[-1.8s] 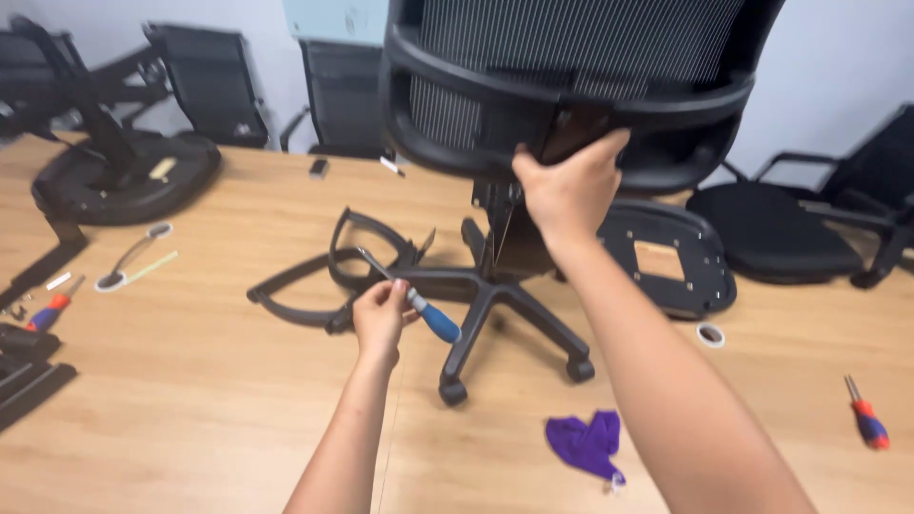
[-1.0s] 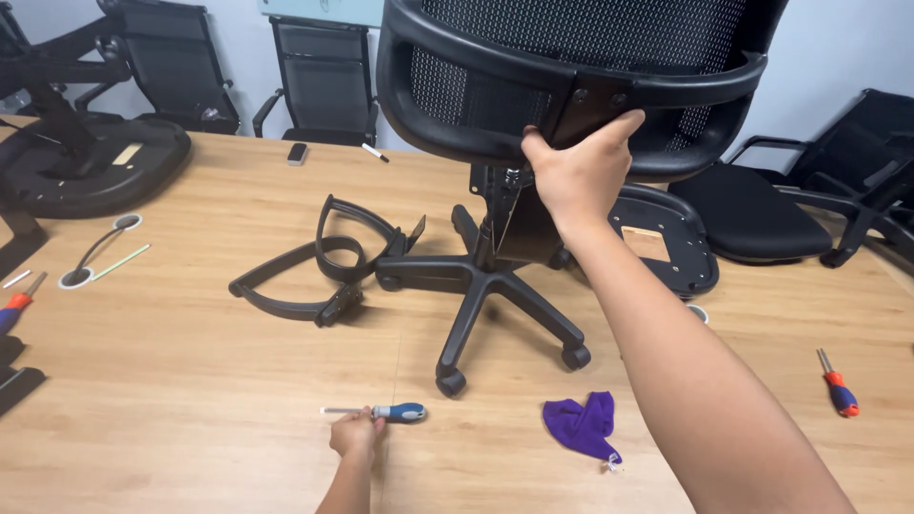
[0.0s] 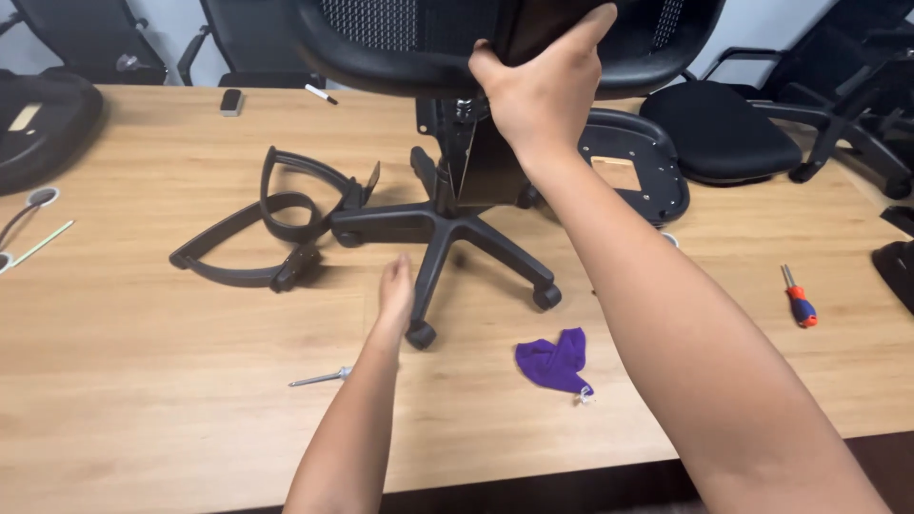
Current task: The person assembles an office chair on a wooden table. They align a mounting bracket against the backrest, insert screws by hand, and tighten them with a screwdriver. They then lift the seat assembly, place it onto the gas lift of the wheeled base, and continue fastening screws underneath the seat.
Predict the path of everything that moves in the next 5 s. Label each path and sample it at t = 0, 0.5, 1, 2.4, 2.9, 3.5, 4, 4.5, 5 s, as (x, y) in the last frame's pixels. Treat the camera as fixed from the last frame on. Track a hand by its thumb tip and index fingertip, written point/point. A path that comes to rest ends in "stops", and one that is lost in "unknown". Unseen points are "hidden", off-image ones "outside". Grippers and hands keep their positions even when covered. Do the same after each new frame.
office chair frame with mesh backrest and wheeled base: (468, 128) (483, 98) (473, 91) (521, 105) (495, 89) (486, 95) (498, 92) (499, 97) (491, 111)
left hand: (403, 256)/(405, 259) (422, 204)/(440, 210) (442, 164)/(467, 164) (452, 115)/(467, 117) (437, 97)/(423, 98) (435, 119)/(421, 107) (447, 158)/(441, 135) (441, 101)/(439, 95) (439, 120)/(436, 105)
right hand: (482, 42)/(585, 5) (491, 30)/(587, 5) (521, 29)/(583, 1) (625, 26)/outside (626, 25)/outside (642, 58)/(689, 31) (486, 131)/(494, 112) (482, 147)/(496, 125) (501, 151)/(501, 138)

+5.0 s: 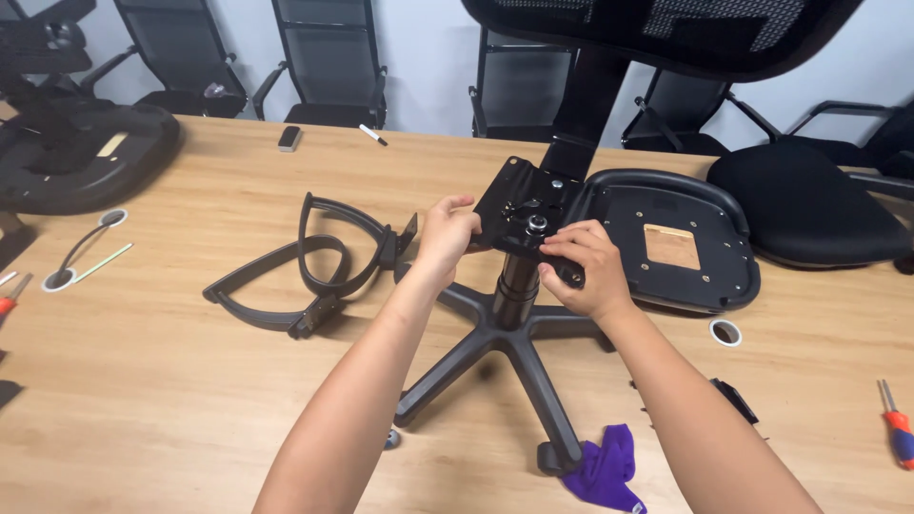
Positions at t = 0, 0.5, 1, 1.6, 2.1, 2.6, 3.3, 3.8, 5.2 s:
office chair frame with mesh backrest and wheeled base: (537, 217) (531, 222) (528, 221) (524, 212) (515, 193) (517, 163) (521, 135) (524, 141) (497, 206)
left hand: (476, 221)/(474, 200) (452, 224)/(475, 223) (480, 224)/(480, 197) (484, 224)/(488, 209) (479, 220)/(481, 188) (503, 208)/(498, 184) (522, 138)/(509, 117) (521, 133)/(506, 113) (476, 179)/(472, 179)
right hand: (544, 268)/(545, 252) (540, 279)/(553, 252) (548, 272)/(550, 251) (515, 282)/(543, 238) (486, 257)/(495, 237) (486, 247)/(498, 231) (503, 219)/(516, 201) (503, 219)/(510, 211) (530, 225)/(538, 234)

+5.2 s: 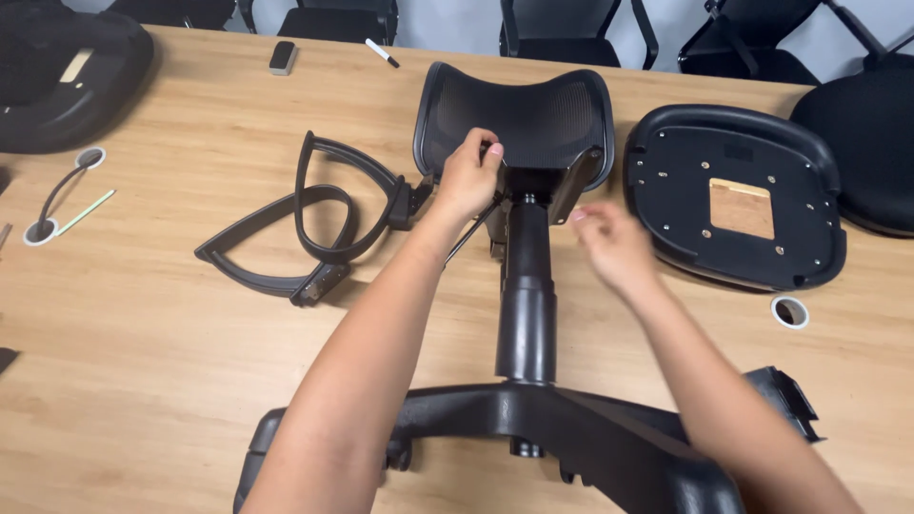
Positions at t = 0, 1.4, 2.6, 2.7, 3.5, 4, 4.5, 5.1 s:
office chair frame with mesh backrest and wheeled base: (528, 207) (517, 206) (504, 206) (505, 207) (522, 211) stops
black plastic-wrapped chair seat: (737, 201) (732, 180) (758, 161) (758, 159) (700, 176) (765, 172) (794, 206) (893, 162)
left hand: (499, 149)/(493, 146) (509, 179)/(480, 147) (491, 180)/(457, 150) (493, 181)/(458, 149) (560, 176)/(551, 130) (628, 261)/(642, 178) (661, 255)/(699, 163) (673, 188)/(741, 100)
right hand: (568, 215)/(576, 221) (653, 263)/(667, 231) (724, 217)/(718, 200) (732, 216)/(733, 183) (720, 111)/(749, 88) (765, 115)/(872, 51) (889, 197)/(907, 98) outside

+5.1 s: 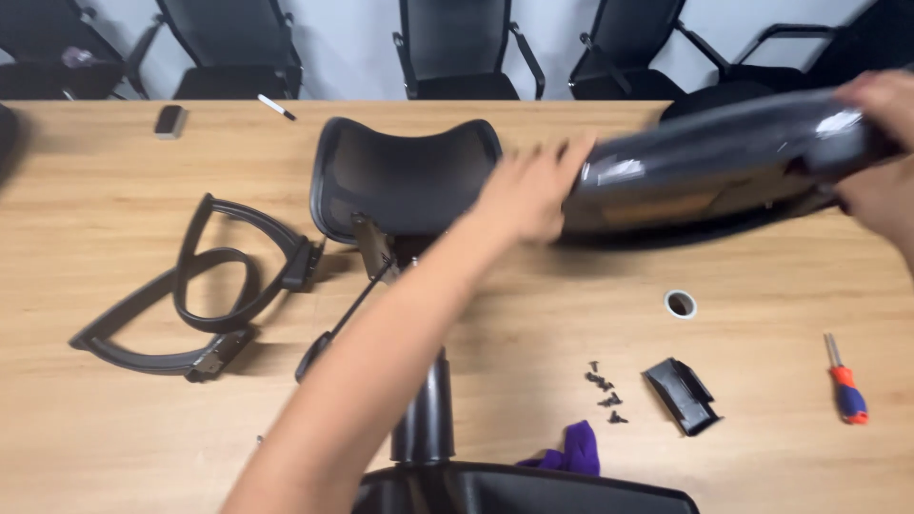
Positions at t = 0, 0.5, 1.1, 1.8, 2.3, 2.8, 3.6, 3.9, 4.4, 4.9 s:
black plastic-wrapped chair seat: (707, 174) (491, 112) (416, 157) (415, 182) (429, 179) (455, 171) (370, 120) (387, 175) (414, 180) (413, 177)
left hand: (546, 210)/(586, 132) (378, 75)/outside (346, 128)/(344, 66) (344, 164)/(339, 111) (350, 172)/(334, 94) (354, 216)/(292, 150) (358, 17)/outside (449, 136)/(452, 61) (355, 170)/(364, 86) (406, 184)/(429, 107)
right hand: (809, 163)/(837, 100) (606, 99)/(645, 41) (513, 134)/(528, 81) (509, 166)/(526, 120) (521, 169)/(540, 115) (437, 152)/(445, 82) (523, 196)/(542, 144) (518, 176)/(529, 152) (545, 203)/(544, 193) (506, 181)/(503, 108)

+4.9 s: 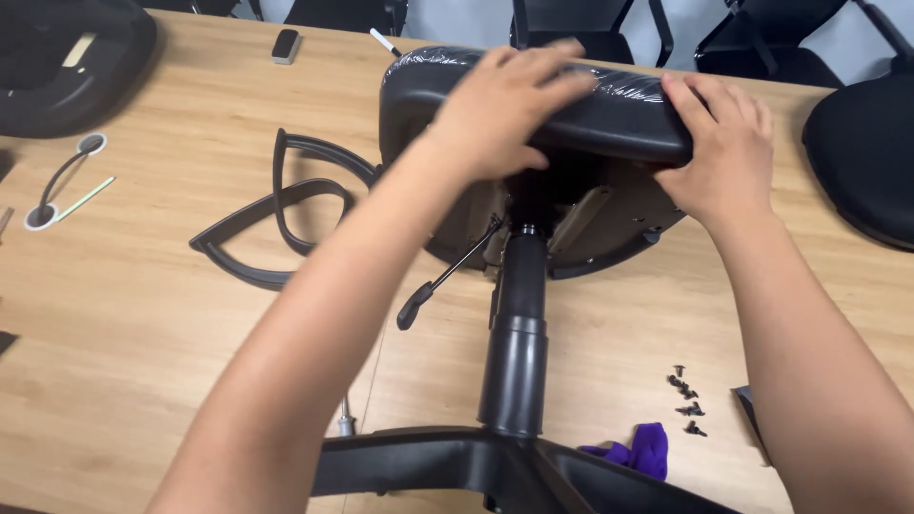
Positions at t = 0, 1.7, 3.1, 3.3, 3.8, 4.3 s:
black plastic-wrapped chair seat: (543, 154) (552, 128) (551, 159) (552, 156) (558, 156) (566, 150)
left hand: (536, 161)/(586, 79) (405, 98)/(470, 19) (500, 159)/(598, 81) (501, 150)/(586, 73) (514, 141)/(589, 72) (522, 160)/(596, 76)
right hand: (642, 170)/(663, 87) (706, 149)/(728, 93) (678, 168)/(691, 103) (695, 197)/(741, 142) (687, 344)/(689, 337) (682, 377)/(680, 368)

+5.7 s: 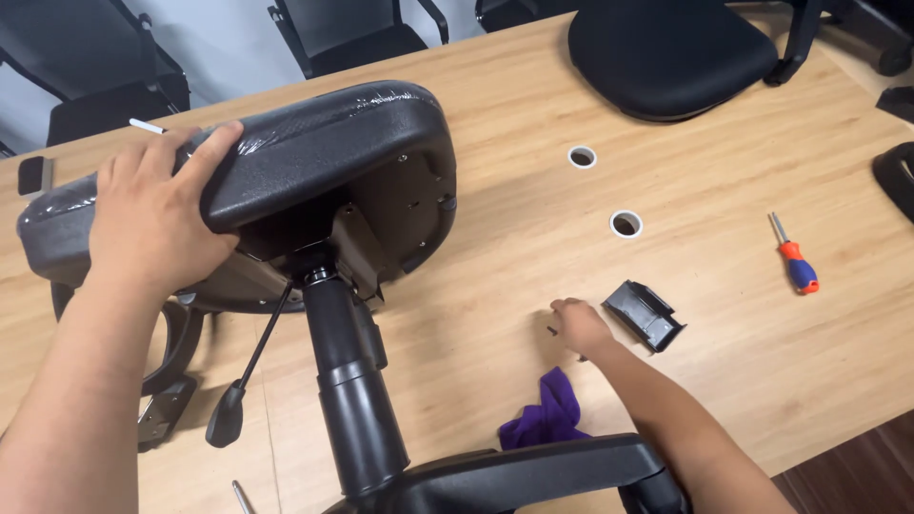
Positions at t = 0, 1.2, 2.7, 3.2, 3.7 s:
black plastic-wrapped chair seat: (264, 193) (234, 206) (222, 186) (216, 185) (211, 182)
small black screw: (554, 310) (365, 218) (353, 205) stops
left hand: (225, 236)/(235, 127) (178, 202)/(197, 111) (172, 171)/(215, 103) (180, 172)/(213, 106) (175, 168)/(207, 107)
right hand: (555, 319)/(554, 313) (371, 225)/(371, 219) (359, 210)/(357, 196) (356, 211)/(358, 197) (357, 211)/(363, 205)

